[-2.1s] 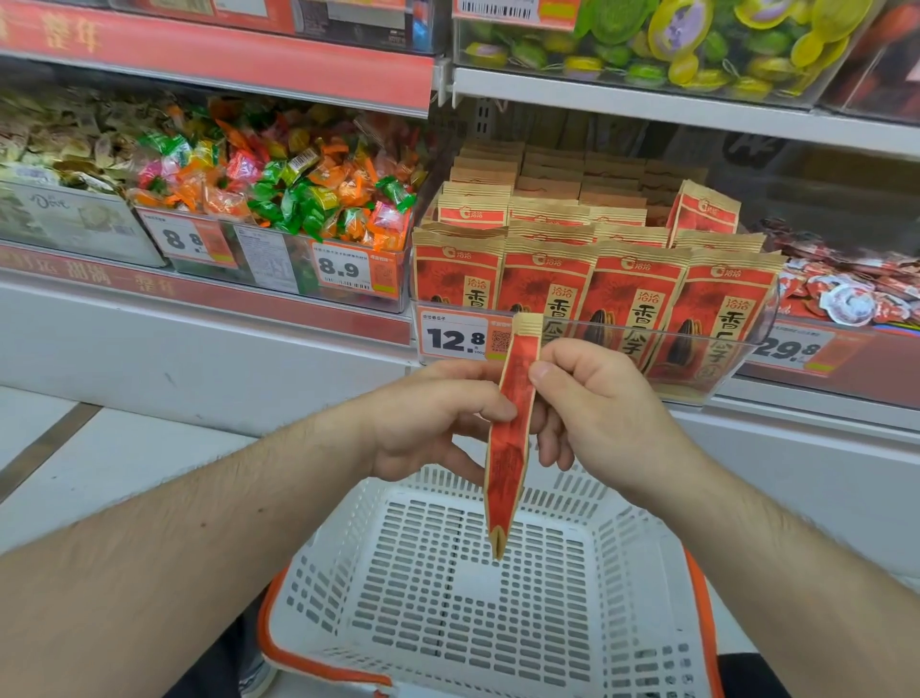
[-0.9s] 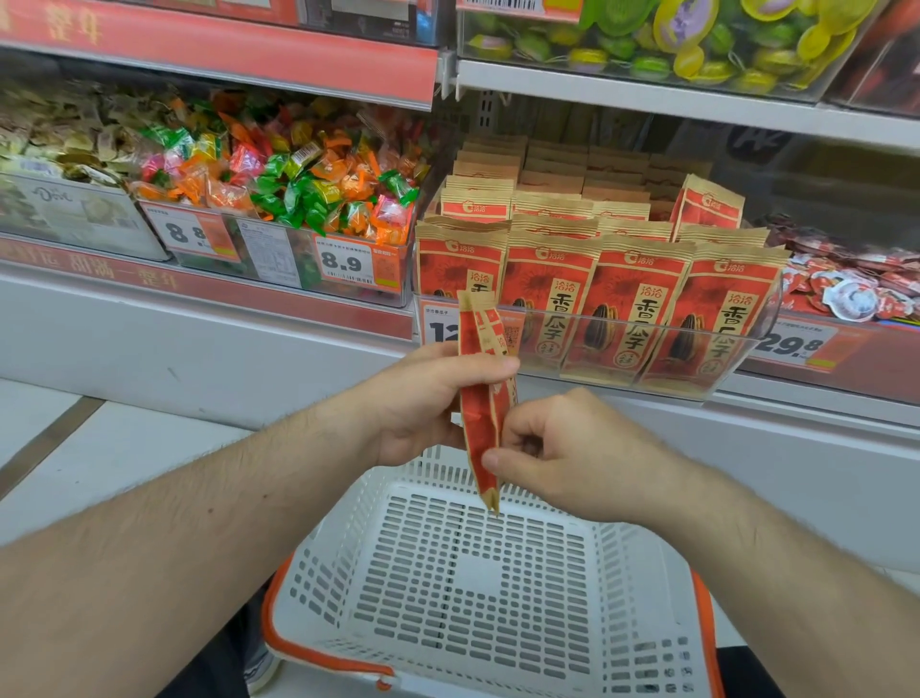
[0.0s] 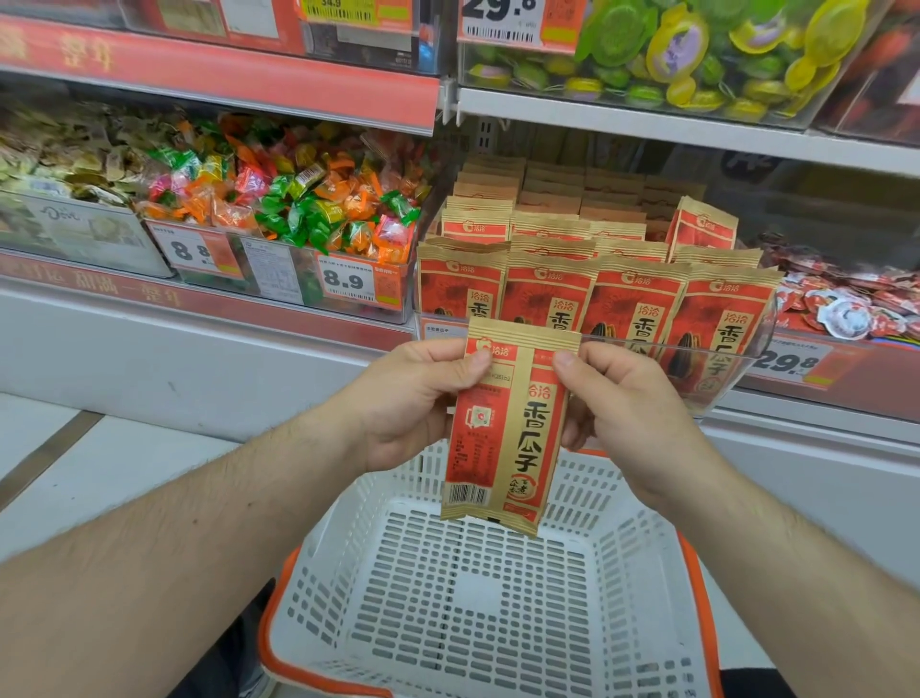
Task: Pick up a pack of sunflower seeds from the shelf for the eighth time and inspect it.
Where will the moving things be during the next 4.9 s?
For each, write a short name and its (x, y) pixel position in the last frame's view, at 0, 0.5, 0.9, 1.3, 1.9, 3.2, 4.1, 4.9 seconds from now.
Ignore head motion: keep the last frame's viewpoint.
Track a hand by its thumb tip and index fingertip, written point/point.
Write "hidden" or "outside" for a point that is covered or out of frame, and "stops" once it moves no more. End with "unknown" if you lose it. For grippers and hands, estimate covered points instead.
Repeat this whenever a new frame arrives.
red and tan sunflower seed pack: (509, 426) (508, 414) (517, 405) (514, 385) (514, 397) (510, 467) (495, 419) (494, 415)
left hand: (489, 364)/(511, 362) (486, 354)/(509, 350) (498, 388)/(521, 371) (494, 379)/(517, 366) (491, 382)/(521, 387) (520, 411)/(531, 447) (487, 364)/(491, 383) (482, 368)/(516, 369)
right hand: (553, 355)/(546, 392) (547, 361)/(531, 391) (554, 361)/(537, 393) (539, 409)/(529, 406) (544, 444)/(522, 407) (528, 379)/(529, 420) (515, 470)/(530, 506) (503, 433)/(494, 414)

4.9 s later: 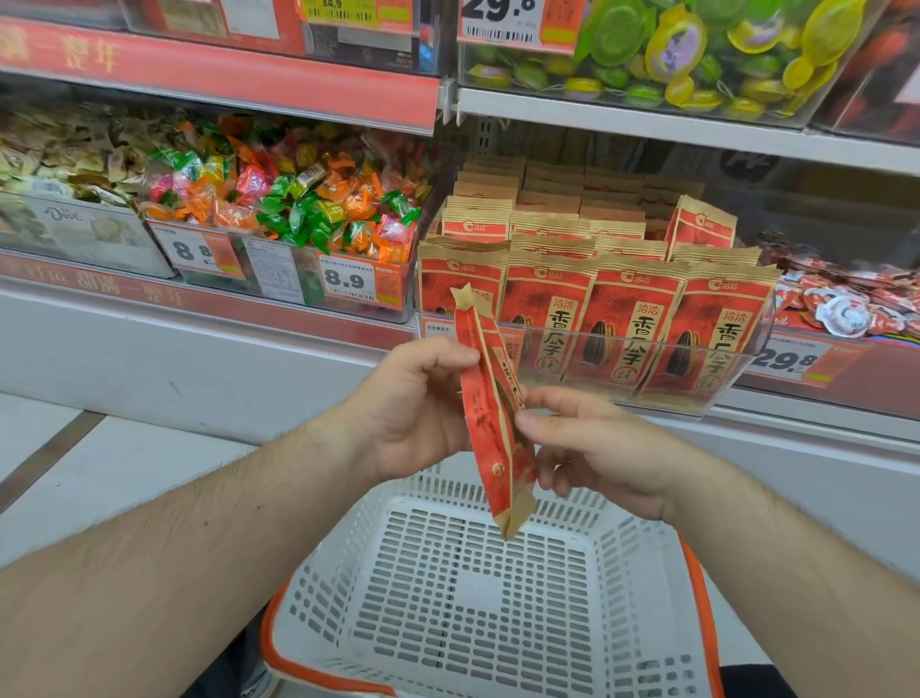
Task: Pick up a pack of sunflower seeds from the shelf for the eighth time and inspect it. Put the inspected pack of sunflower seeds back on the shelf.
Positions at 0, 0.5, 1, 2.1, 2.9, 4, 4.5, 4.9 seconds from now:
red and tan sunflower seed pack: (494, 413) (510, 400) (505, 402) (509, 159) (473, 234) hidden hidden hidden
red and tan sunflower seed pack: hidden hidden hidden hidden hidden hidden (475, 195) (522, 116)
left hand: (483, 366)/(516, 367) (491, 339)/(513, 341) (454, 293)/(474, 300) (443, 263)/(454, 244) (440, 258)/(451, 236) (438, 259)/(446, 246) (431, 257)/(437, 227) (431, 259)/(426, 224)
right hand: (503, 431)/(495, 412) (505, 412)/(505, 413) (537, 369)/(528, 379) (544, 150)/(533, 152) (489, 214)/(491, 215) (462, 244)/(481, 256) (495, 144)/(505, 168) (602, 92)/(581, 109)

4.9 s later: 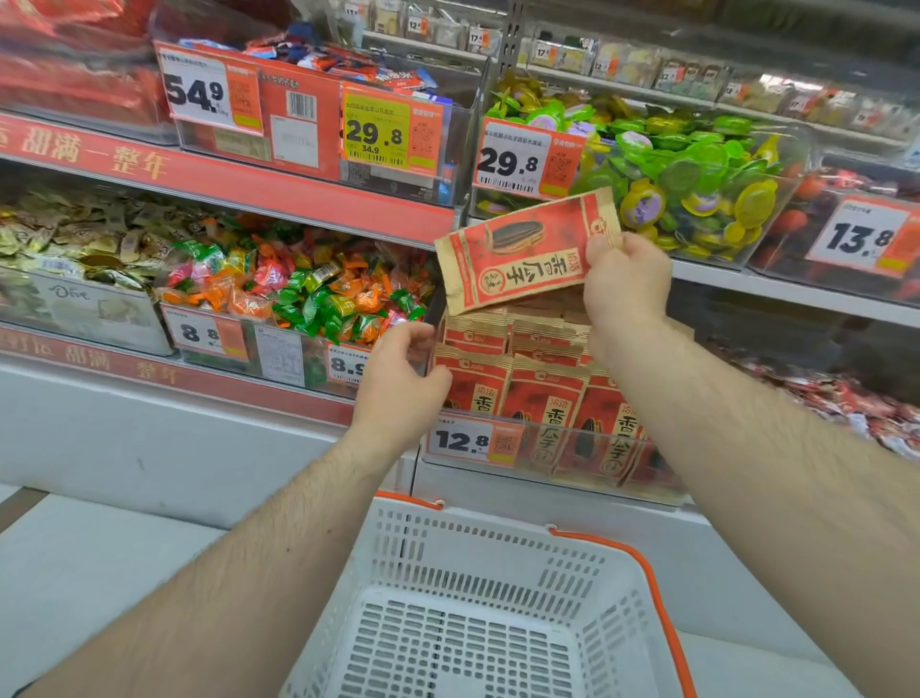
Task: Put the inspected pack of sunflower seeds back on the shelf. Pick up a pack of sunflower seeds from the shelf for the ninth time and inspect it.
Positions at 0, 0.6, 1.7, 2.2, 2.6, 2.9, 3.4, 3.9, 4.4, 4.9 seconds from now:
red and tan sunflower seed pack: (528, 250) (507, 501) (527, 514) (536, 487) (531, 457) (533, 474) (526, 467) (515, 520) (514, 547) (514, 543)
left hand: (444, 360)/(441, 330) (487, 389)/(489, 394) (512, 466)/(524, 466) (521, 485)/(529, 472) (520, 480)/(525, 454) (518, 495)/(532, 478) (515, 502)/(520, 477) (530, 557)/(528, 494) (541, 506)/(544, 538) (541, 500)/(539, 505)
right hand: (592, 239)/(577, 251) (514, 425)/(528, 449) (573, 432)/(558, 457) (562, 455)/(544, 475) (561, 506)/(537, 489) (566, 579)/(528, 490) (555, 583)/(524, 464) (531, 486)/(525, 476) (530, 475)/(542, 510) (531, 474)/(540, 508)

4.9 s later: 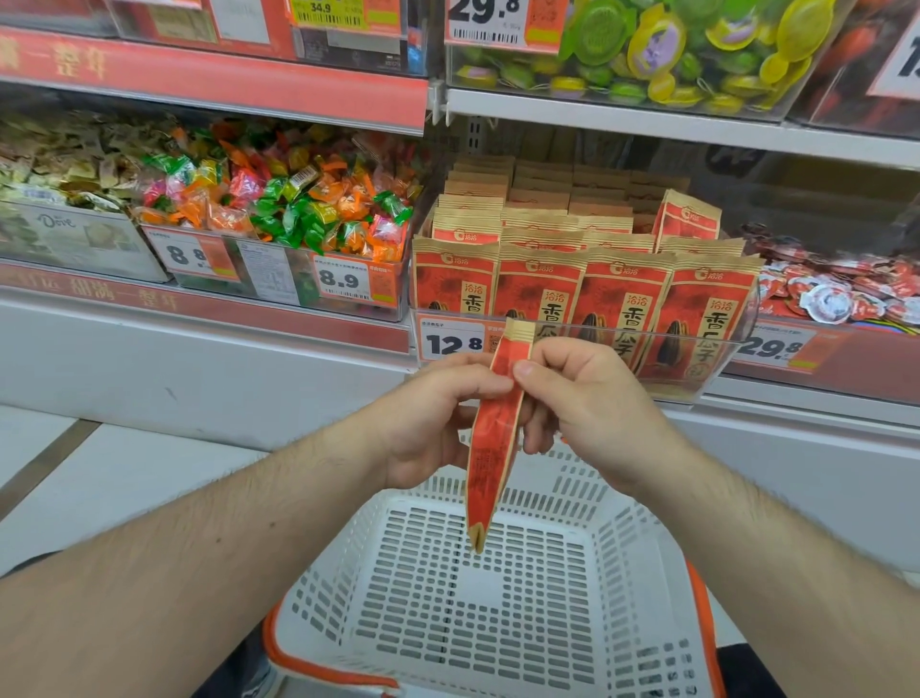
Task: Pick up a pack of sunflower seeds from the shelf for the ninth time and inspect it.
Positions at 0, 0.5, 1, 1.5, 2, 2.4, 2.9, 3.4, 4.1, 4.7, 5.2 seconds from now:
red and tan sunflower seed pack: (496, 433) (494, 403) (495, 407) (478, 415) (505, 420) (504, 413) (505, 403) (505, 372) (505, 379) (493, 397) (491, 421)
left hand: (521, 388)/(525, 398) (498, 351)/(486, 357) (497, 357)/(494, 383) (476, 386)/(498, 377) (501, 370)/(530, 364) (480, 342)/(513, 349) (489, 359)/(514, 355) (483, 367)/(506, 347) (469, 423)/(507, 368) (495, 417)/(498, 385) (508, 446)/(509, 396)
right hand: (515, 365)/(522, 397) (505, 462)/(532, 494) (510, 459)/(529, 492) (469, 459)/(511, 472) (535, 356)/(539, 386) (545, 339)/(536, 379) (550, 334)/(532, 365) (525, 379)/(522, 387) (535, 398)/(503, 403) (493, 443)/(500, 392) (516, 376)/(519, 394)

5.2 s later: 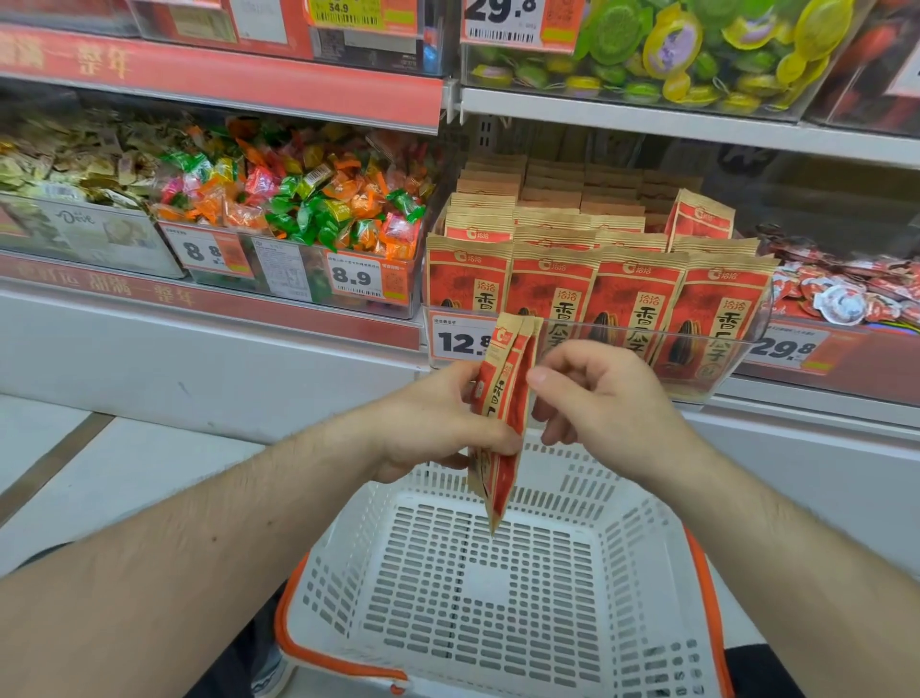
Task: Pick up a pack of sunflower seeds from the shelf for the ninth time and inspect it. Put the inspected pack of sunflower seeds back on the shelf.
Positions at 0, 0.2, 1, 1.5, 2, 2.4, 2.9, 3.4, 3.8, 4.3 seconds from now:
red and tan sunflower seed pack: (503, 417) (504, 424) (507, 432) (497, 401) (490, 402) (506, 404) (505, 400) (535, 310) (575, 115) (484, 184)
left hand: (520, 442)/(521, 393) (525, 411)/(522, 389) (515, 393)/(528, 411) (489, 361)/(494, 377) (492, 370)/(493, 376) (505, 367)/(530, 353) (483, 330)/(517, 350) (421, 243)/(415, 212) (444, 254)/(452, 251) (439, 255)/(448, 248)
right hand: (529, 373)/(531, 391) (531, 379)/(529, 411) (525, 367)/(520, 406) (513, 457)/(529, 491) (498, 470)/(527, 484) (503, 415)/(497, 396) (527, 370)/(525, 386) (559, 321)/(541, 324) (576, 158)/(576, 138) (492, 197)/(492, 183)

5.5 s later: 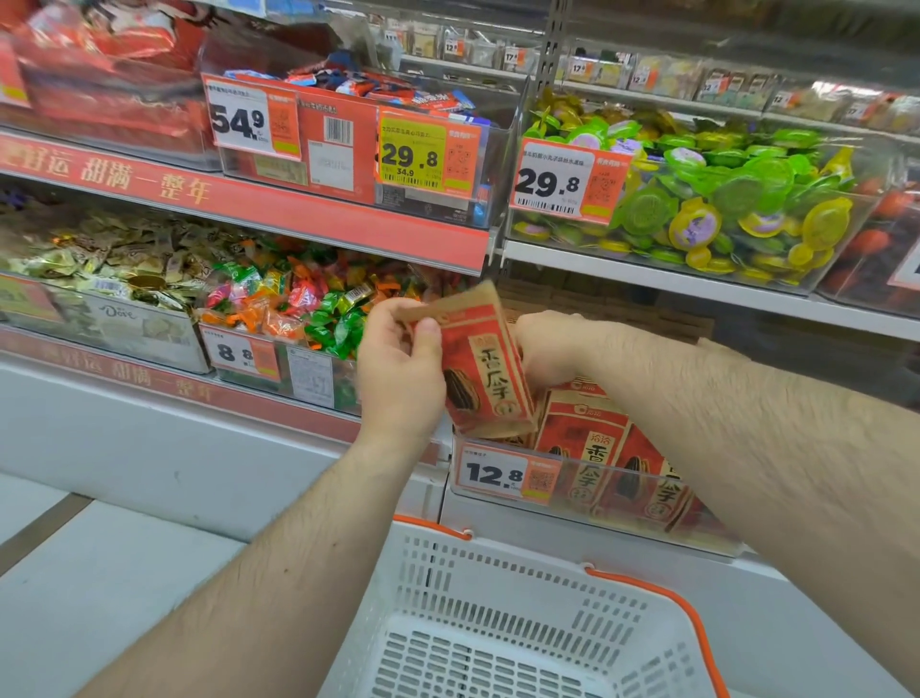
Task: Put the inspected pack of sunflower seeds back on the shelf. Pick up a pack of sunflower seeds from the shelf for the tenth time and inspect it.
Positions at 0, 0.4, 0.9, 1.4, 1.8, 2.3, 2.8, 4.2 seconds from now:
red and tan sunflower seed pack: (474, 363) (416, 430) (429, 505) (436, 488) (501, 505) (560, 571) (569, 563) (576, 519)
left hand: (425, 318)/(428, 312) (421, 346)/(434, 351) (460, 428)/(469, 433) (455, 409)/(465, 413) (482, 422)/(495, 421) (533, 505)/(544, 505) (534, 517)/(550, 506) (544, 506)/(552, 495)

